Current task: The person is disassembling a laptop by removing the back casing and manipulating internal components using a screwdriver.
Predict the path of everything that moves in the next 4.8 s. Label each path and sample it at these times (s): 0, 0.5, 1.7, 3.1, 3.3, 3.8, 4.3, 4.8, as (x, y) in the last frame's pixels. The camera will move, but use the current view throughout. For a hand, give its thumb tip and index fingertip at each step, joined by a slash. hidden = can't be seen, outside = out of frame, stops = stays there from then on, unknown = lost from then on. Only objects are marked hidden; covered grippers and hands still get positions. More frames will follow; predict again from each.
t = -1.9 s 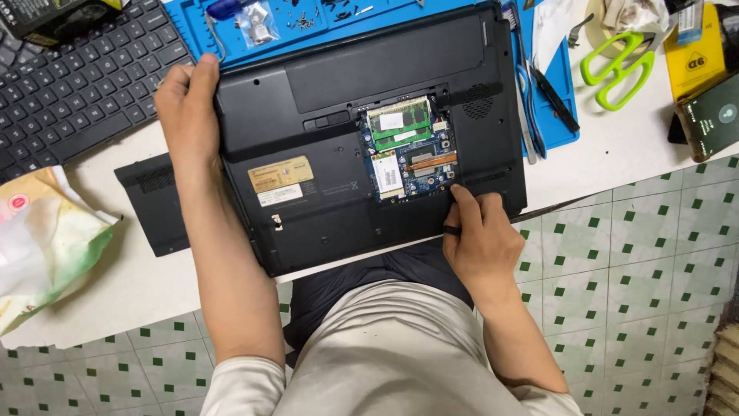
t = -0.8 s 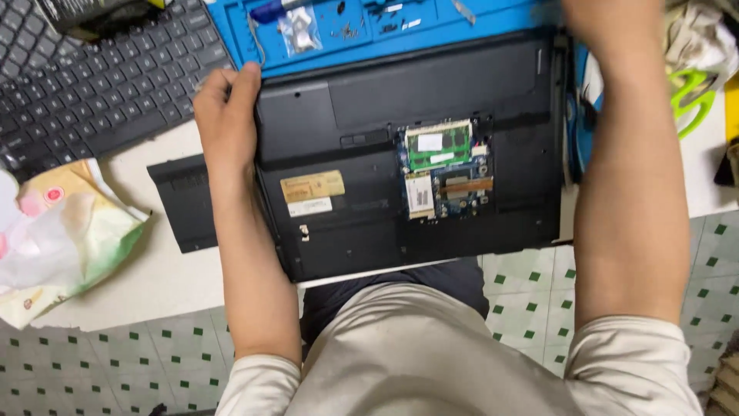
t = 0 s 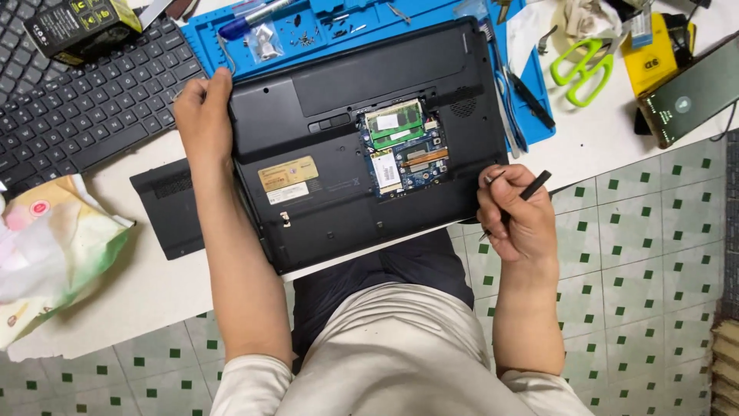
black precision screwdriver: (520, 199) (532, 213) (528, 208) (546, 200) (545, 197) (532, 189) (524, 185) (522, 184)
small metal hinge bracket: (490, 179) hidden (493, 179) (508, 161) (506, 160) (492, 159) (479, 160) (480, 158)
left hand: (221, 72)/(212, 105) (220, 79)/(220, 97) (221, 76)/(223, 97) (208, 83)/(211, 103) (208, 84)/(210, 105) (211, 84)/(214, 106) (225, 74)/(216, 108) (225, 73)/(216, 106)
right hand: (495, 183)/(494, 176) (539, 218)/(550, 206) (503, 180)/(502, 181) (506, 169)/(522, 161) (505, 168)/(523, 161) (493, 165)/(512, 159) (485, 164)/(504, 156) (485, 161)/(501, 156)

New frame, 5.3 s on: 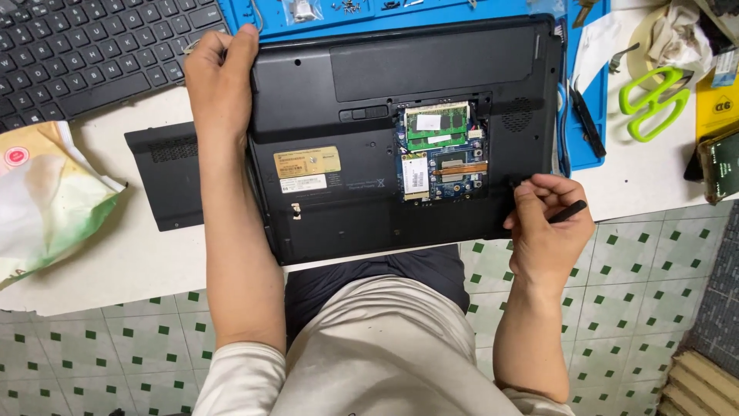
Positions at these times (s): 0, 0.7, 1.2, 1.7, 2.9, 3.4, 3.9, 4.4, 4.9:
left hand: (248, 29)/(237, 67) (247, 28)/(242, 65) (249, 28)/(244, 66) (249, 28)/(243, 65) (250, 28)/(243, 66) (248, 33)/(251, 53) (243, 36)/(248, 56) (243, 32)/(247, 57) (249, 29)/(240, 67)

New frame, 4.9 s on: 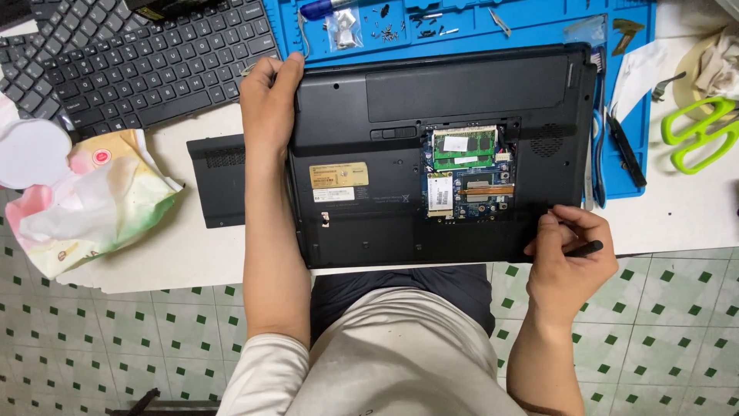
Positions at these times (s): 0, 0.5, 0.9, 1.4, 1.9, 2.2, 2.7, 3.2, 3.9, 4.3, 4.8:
black precision screwdriver: (572, 254) (571, 254) (570, 252) (570, 251) (569, 258) (581, 254) (581, 252) (586, 252) (576, 259) stops
left hand: (296, 56)/(286, 88) (296, 56)/(287, 89) (296, 56)/(285, 88) (296, 55)/(284, 88) (283, 57)/(281, 77) (286, 60)/(287, 78) (290, 64)/(287, 78) (312, 82)/(311, 76) (441, 168)/(456, 164) (424, 181)/(477, 163) (463, 183)/(476, 172)

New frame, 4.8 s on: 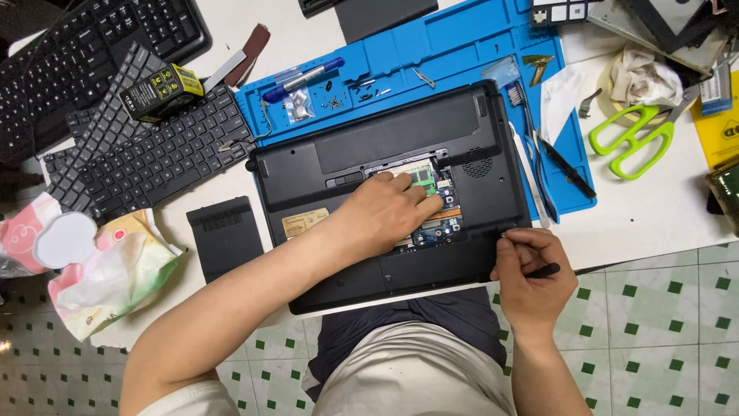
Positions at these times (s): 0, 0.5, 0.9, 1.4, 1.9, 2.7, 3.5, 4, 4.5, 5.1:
left hand: (418, 215)/(428, 204) (404, 211)/(423, 202) (399, 213)/(418, 204) (377, 200)/(403, 189) (389, 210)/(406, 208) (394, 214)/(411, 216) (413, 221)/(413, 214) (402, 208)/(405, 202) (385, 206)/(385, 206) (390, 204)/(383, 205)

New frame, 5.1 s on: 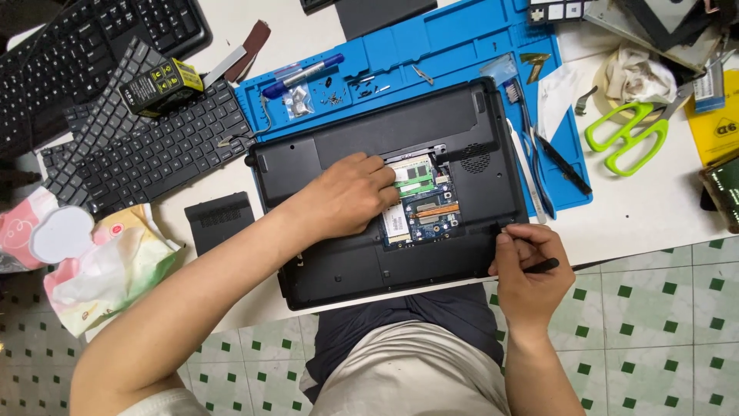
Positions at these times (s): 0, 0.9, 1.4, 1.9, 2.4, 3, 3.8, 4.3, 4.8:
black precision screwdriver: (530, 269) (544, 265) (556, 248) (622, 220) (619, 217) (604, 218) (602, 181) (584, 186) (570, 210)
small metal hinge bracket: (501, 230) (500, 235) (499, 213) (457, 68) (460, 37) (472, 16) (484, 18) stops
left hand: (389, 199)/(382, 199) (460, 258)/(476, 215) (487, 207)/(495, 207) (449, 54)/(461, 61) (451, 23)/(457, 34) (461, 5)/(466, 11) (470, 18)/(475, 7) (553, 164)/(553, 161) (520, 197)/(519, 204)
right hand: (505, 235)/(508, 231) (501, 241)/(513, 233) (514, 224)/(521, 209) (654, 192)/(621, 176) (687, 185)/(631, 177) (680, 186)/(620, 181) (616, 178)/(598, 174) (586, 189)/(575, 183) (555, 218)/(548, 204)

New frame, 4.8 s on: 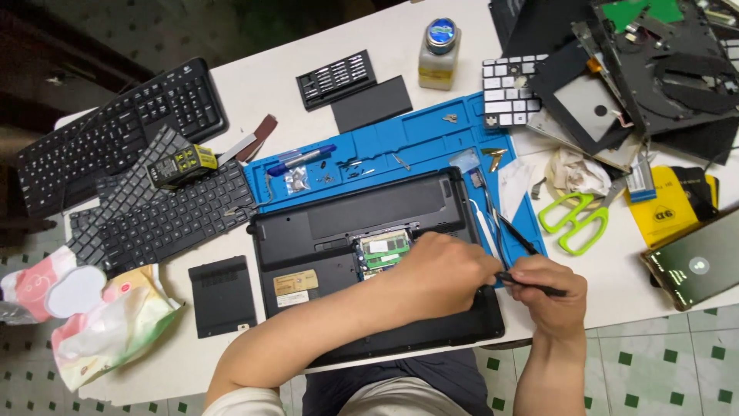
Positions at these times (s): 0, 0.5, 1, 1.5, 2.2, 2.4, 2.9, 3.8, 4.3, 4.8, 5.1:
black precision screwdriver: (531, 284) (422, 207) (384, 110) (374, 102) (357, 112) hidden hidden hidden hidden hidden hidden
left hand: (483, 273)/(484, 279) (407, 221)/(440, 198) (368, 113)/(359, 119) (356, 108)/(356, 105) (318, 127)/(307, 112) (272, 216)/(254, 192) (348, 262)/(348, 252) (365, 269)/(372, 264) (361, 263)/(366, 263) (359, 271)/(356, 271) (362, 269)/(361, 271)
right hand: (519, 291)/(514, 277) (574, 281)/(547, 250) (573, 287)/(552, 253) (573, 287)/(552, 255) (579, 283)/(565, 251) (571, 276)/(573, 255) (434, 298)/(427, 292) stops

